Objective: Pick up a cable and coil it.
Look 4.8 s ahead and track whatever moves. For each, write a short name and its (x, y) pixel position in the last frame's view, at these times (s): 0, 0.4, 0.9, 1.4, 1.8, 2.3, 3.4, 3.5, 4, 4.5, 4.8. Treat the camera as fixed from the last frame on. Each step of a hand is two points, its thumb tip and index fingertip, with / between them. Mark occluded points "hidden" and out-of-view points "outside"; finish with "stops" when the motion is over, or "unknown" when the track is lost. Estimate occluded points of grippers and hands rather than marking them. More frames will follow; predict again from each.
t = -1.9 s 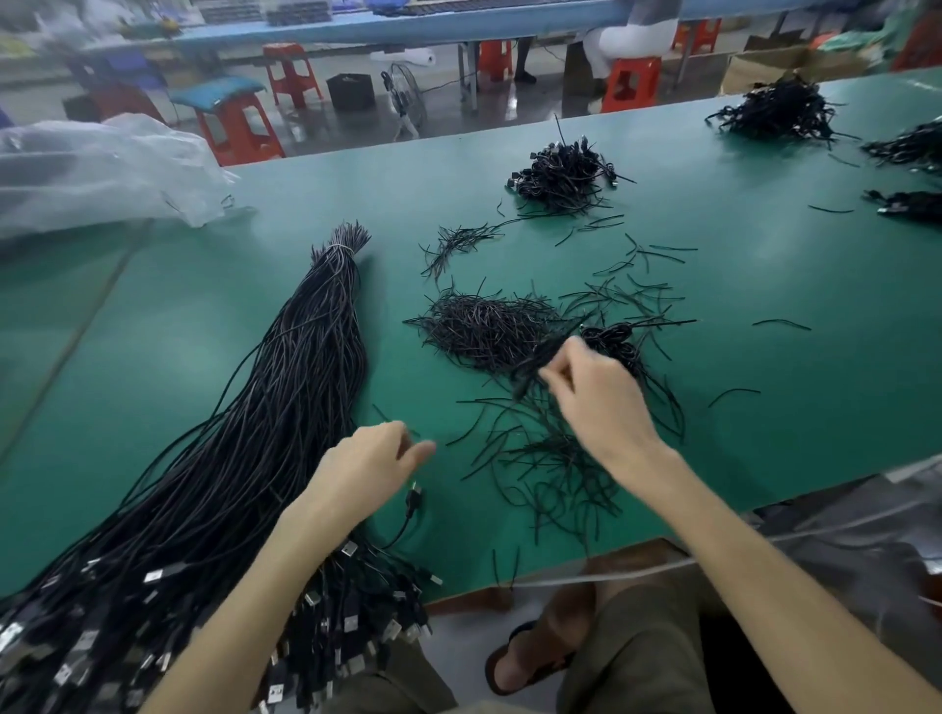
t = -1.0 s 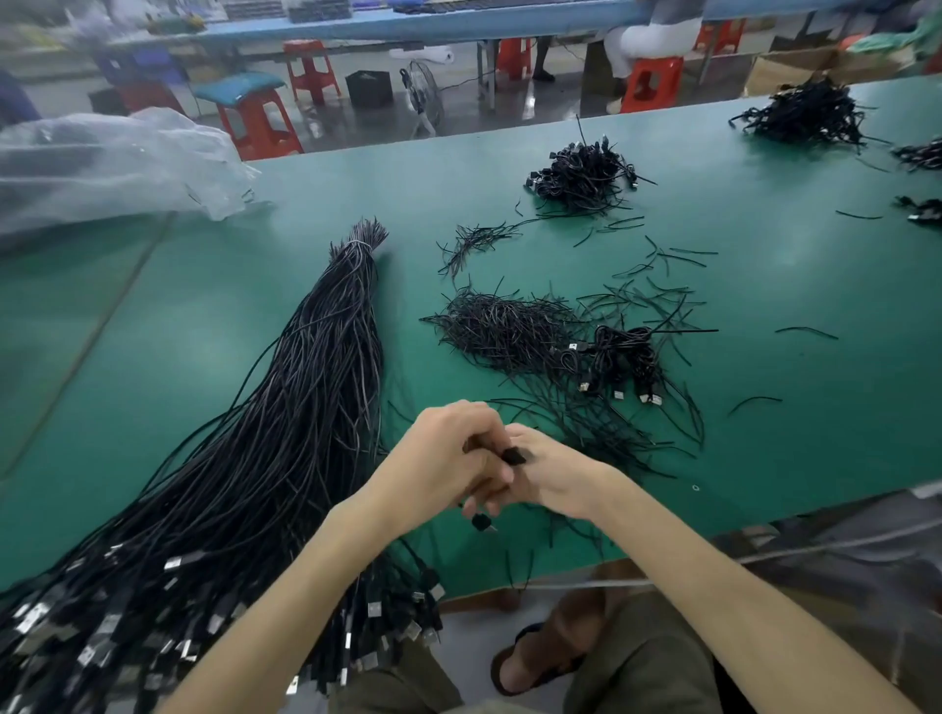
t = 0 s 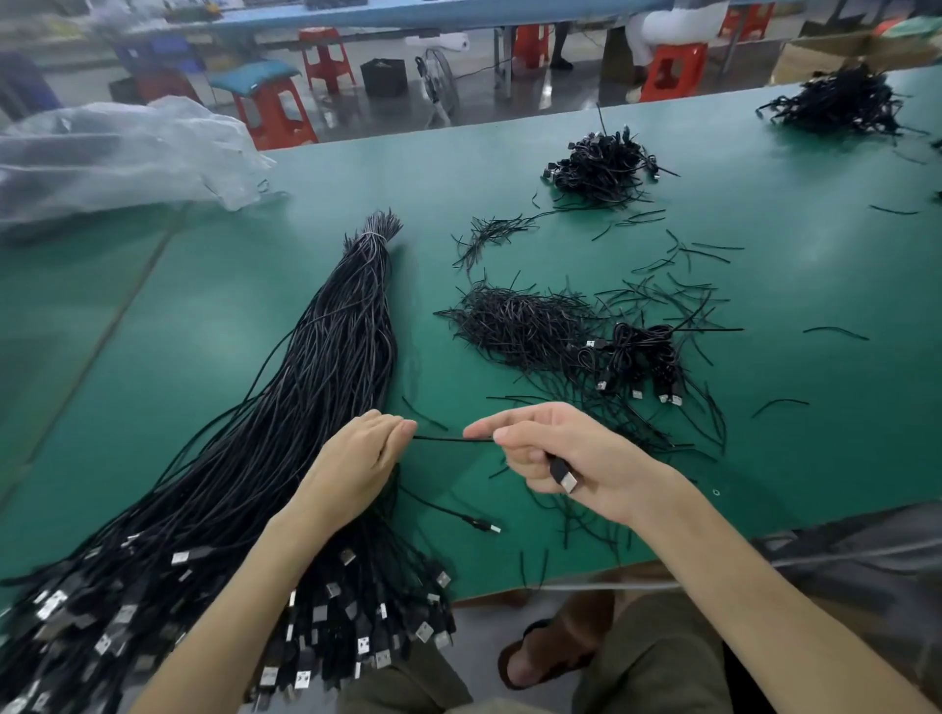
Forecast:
black USB cable: hidden hidden hidden (479, 437) (546, 419) (514, 449) (500, 432) (497, 414) (475, 436) (467, 421) (485, 426)
black USB cable: (453, 439) (455, 438) (456, 434) (515, 488) stops
left hand: (408, 417)/(387, 456) (397, 428)/(390, 423) (389, 409)/(370, 436) (498, 434)/(493, 463) (473, 450)/(490, 460) (442, 369)/(463, 370) (496, 447)/(521, 442) (490, 425)/(509, 398) (446, 348)/(457, 395) (467, 380)/(505, 373) (505, 424)/(489, 480)
right hand: (495, 440)/(468, 437) (517, 437)/(493, 434) (495, 432)/(487, 435) (486, 397)/(469, 426) (607, 363)/(590, 362) (564, 412)/(548, 415) (516, 424)/(533, 468) (516, 409)/(523, 454) (495, 452)/(527, 497) (481, 442)/(488, 487) (498, 431)/(532, 470)

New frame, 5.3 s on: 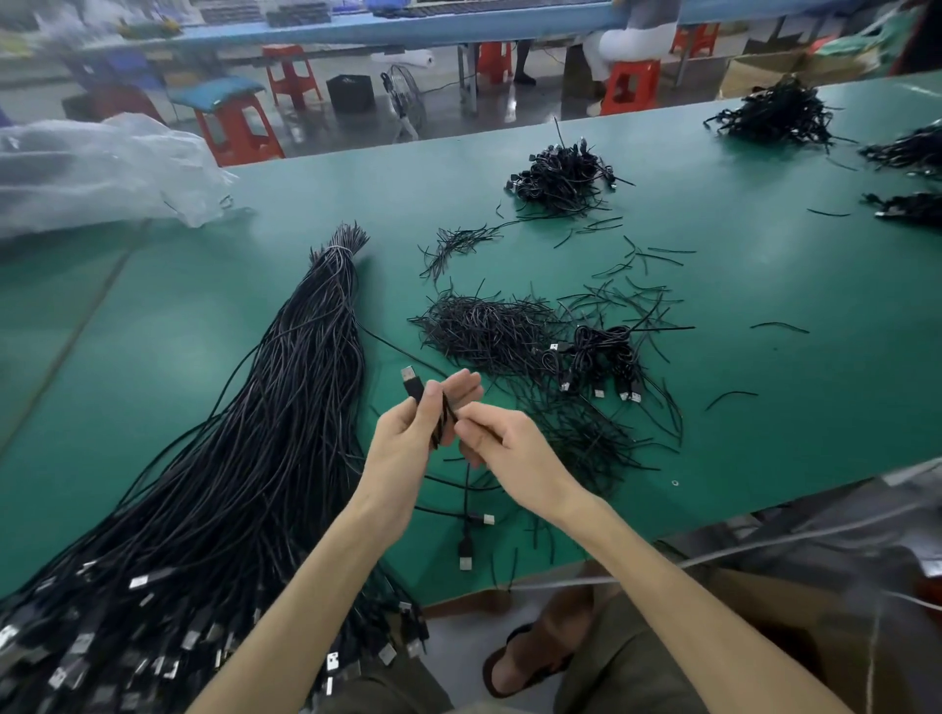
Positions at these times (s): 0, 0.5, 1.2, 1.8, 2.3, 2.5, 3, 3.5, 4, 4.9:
black USB cable: (440, 415) (444, 428) (456, 445) (459, 453) (457, 469) (456, 468) (454, 479) (416, 412) (428, 410) (471, 419)
left hand: (437, 388)/(468, 389) (446, 387)/(480, 416) (458, 404)/(475, 443) (456, 461)/(447, 439) (462, 465)/(438, 502) (447, 456)/(431, 483) (457, 461)/(444, 496) (407, 433)/(408, 453) (423, 432)/(421, 448) (457, 410)/(462, 471)
right hand: (458, 420)/(452, 442) (438, 453)/(440, 403) (439, 460)/(437, 422) (477, 465)/(455, 437) (482, 471)/(462, 474) (470, 486)/(449, 461) (495, 470)/(455, 462) (540, 414)/(561, 405) (535, 387)/(539, 390) (458, 412)/(491, 422)

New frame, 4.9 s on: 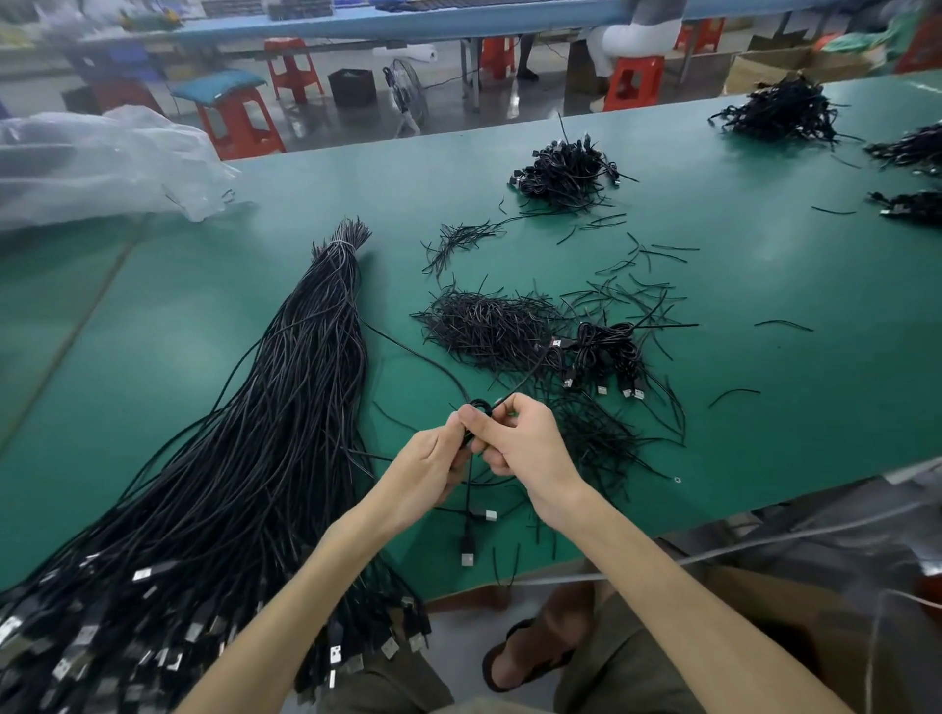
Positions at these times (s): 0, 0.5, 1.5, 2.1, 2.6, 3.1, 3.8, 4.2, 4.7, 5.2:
black USB cable: (474, 415) (474, 413) (477, 423) (476, 427) (469, 414) (486, 423) (462, 435) (454, 423) (474, 429) (594, 350)
black USB cable: (458, 384) (458, 384) (458, 384) (458, 384) (458, 384) (458, 384) (458, 384) (458, 384) (458, 384) (456, 409)
left hand: (460, 405)/(465, 467) (448, 398)/(460, 462) (450, 409)/(444, 457) (449, 418)/(440, 458) (443, 413)/(449, 459) (470, 439)/(479, 407) (455, 402)/(463, 406) (460, 409)/(446, 438) (461, 404)/(455, 463) (503, 516)/(462, 501)
right hand: (461, 408)/(494, 418) (469, 432)/(476, 441) (456, 441)/(468, 440) (452, 444)/(461, 451) (458, 436)/(456, 445) (492, 416)/(500, 440) (470, 431)/(478, 439) (466, 426)/(480, 441) (480, 416)/(489, 431) (608, 328)/(606, 357)

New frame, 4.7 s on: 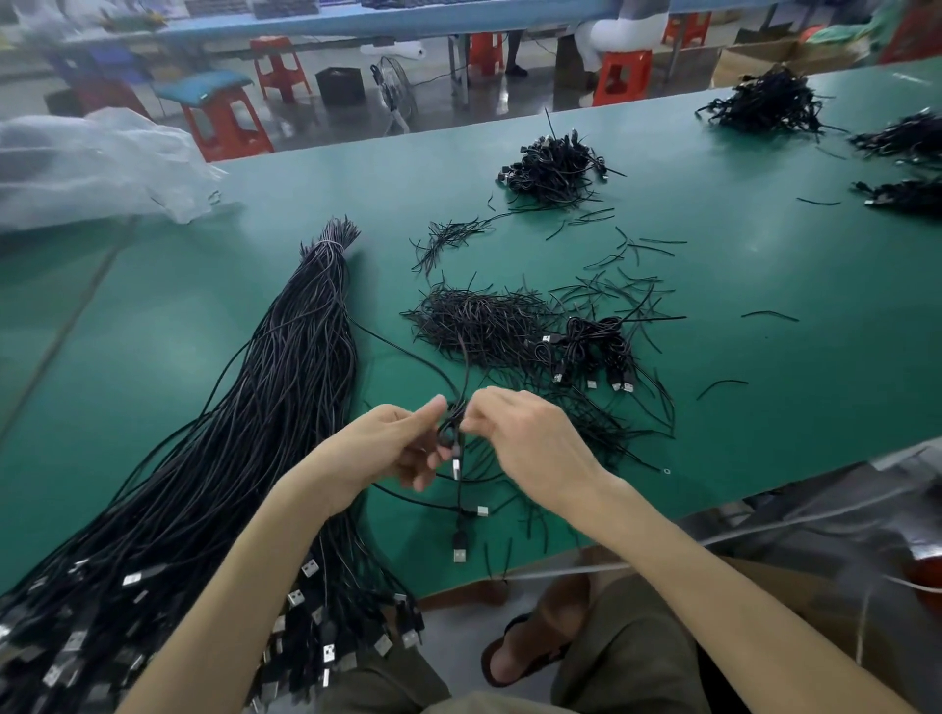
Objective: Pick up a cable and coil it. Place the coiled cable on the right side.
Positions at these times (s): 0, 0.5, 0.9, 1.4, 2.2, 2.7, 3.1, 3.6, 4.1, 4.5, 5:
black USB cable: (453, 424) (580, 344) stops
black USB cable: (443, 378) (443, 406) (478, 388) (442, 410) (438, 432) (427, 413) (444, 431) (414, 424) (418, 419) (418, 416) (429, 422)
left hand: (449, 401)/(444, 459) (495, 512)/(454, 497) (478, 430)/(474, 445) (439, 392)/(460, 397) (408, 367)/(426, 445) (426, 375)/(473, 373) (475, 447)/(456, 490) (430, 382)/(417, 454) (414, 376)/(459, 384) (414, 365)/(422, 425) (432, 435)/(455, 448)
right hand: (468, 412)/(478, 426) (596, 322)/(595, 351) (521, 379)/(513, 319) (468, 426)/(476, 432) (448, 451)/(491, 483) (437, 419)/(442, 460) (448, 390)/(478, 435) (437, 418)/(471, 453) (433, 411)/(428, 443) (416, 445)/(424, 409) (426, 463)/(420, 438)

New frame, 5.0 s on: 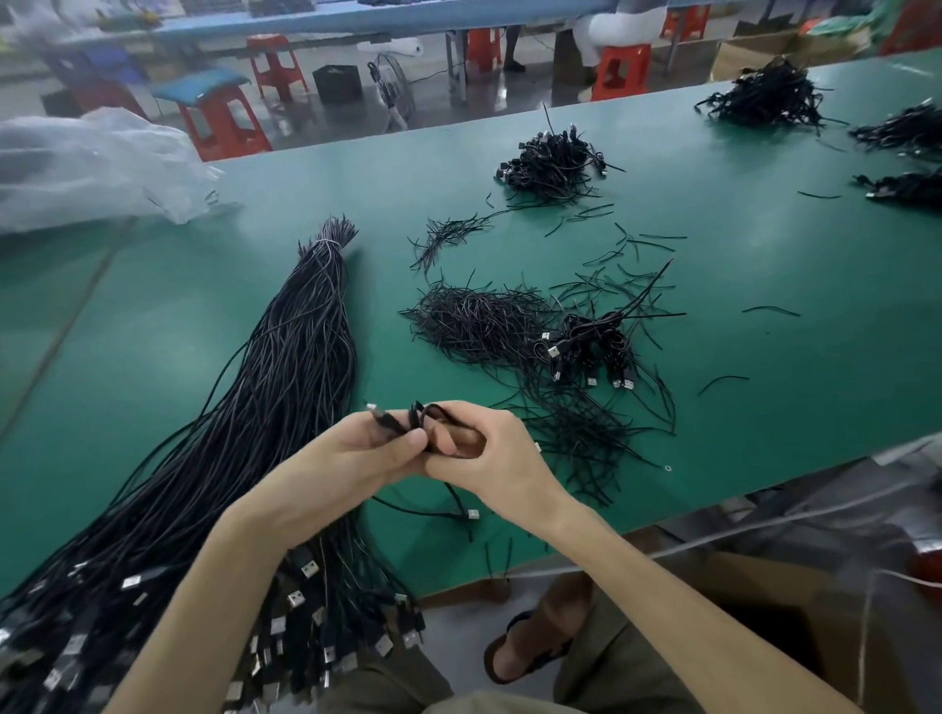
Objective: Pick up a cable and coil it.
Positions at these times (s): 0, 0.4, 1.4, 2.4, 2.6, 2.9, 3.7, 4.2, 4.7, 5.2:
black USB cable: (427, 423) (429, 463) (425, 423) (459, 400) (462, 400) (461, 403) (460, 409) (460, 422) (462, 437) (477, 419)
left hand: (431, 434)/(454, 448) (430, 481)/(420, 457) (407, 423)/(405, 470) (438, 395)/(444, 442) (439, 392)/(447, 443) (438, 390)/(448, 442) (444, 396)/(449, 454) (444, 411)/(430, 470) (443, 430)/(414, 476) (456, 403)/(432, 448)
right hand: (425, 463)/(419, 438) (454, 474)/(440, 470) (530, 400)/(539, 416) (452, 421)/(470, 416) (456, 420)/(477, 402) (460, 429)/(472, 404) (461, 431)/(465, 414) (449, 452)/(455, 426) (438, 467)/(435, 405) (446, 447)/(455, 404)

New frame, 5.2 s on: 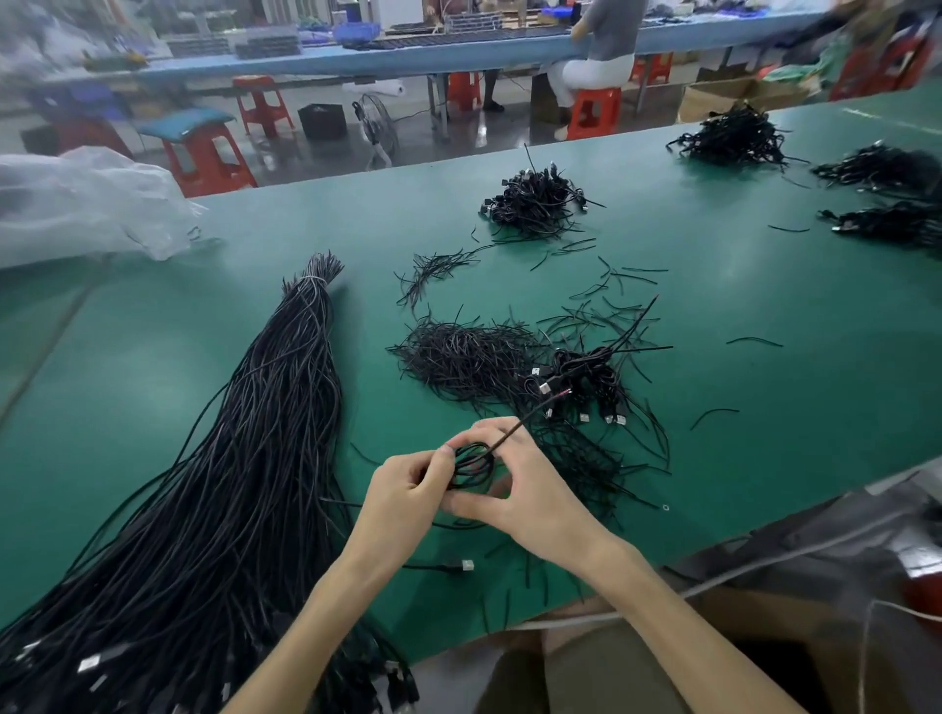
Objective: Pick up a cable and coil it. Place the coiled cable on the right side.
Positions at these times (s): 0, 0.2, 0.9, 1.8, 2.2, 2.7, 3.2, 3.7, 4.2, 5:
black USB cable: (471, 465) (479, 462) (464, 453) (487, 440) (466, 442) (465, 443) (446, 420) (448, 428) (463, 445) (577, 364)
left hand: (450, 449)/(424, 496) (457, 440)/(459, 484) (439, 439)/(430, 487) (466, 428)/(483, 472) (446, 436)/(478, 482) (447, 426)/(470, 429) (450, 417)/(449, 438) (453, 436)/(460, 426) (440, 419)/(440, 473) (316, 440)/(299, 449)
right hand: (440, 497)/(448, 449) (453, 491)/(456, 450) (444, 474)/(444, 459) (474, 451)/(484, 457) (467, 457)/(460, 476) (476, 457)/(481, 468) (462, 427)/(466, 444) (466, 441)/(470, 455) (477, 434)/(481, 450) (530, 418)/(526, 425)

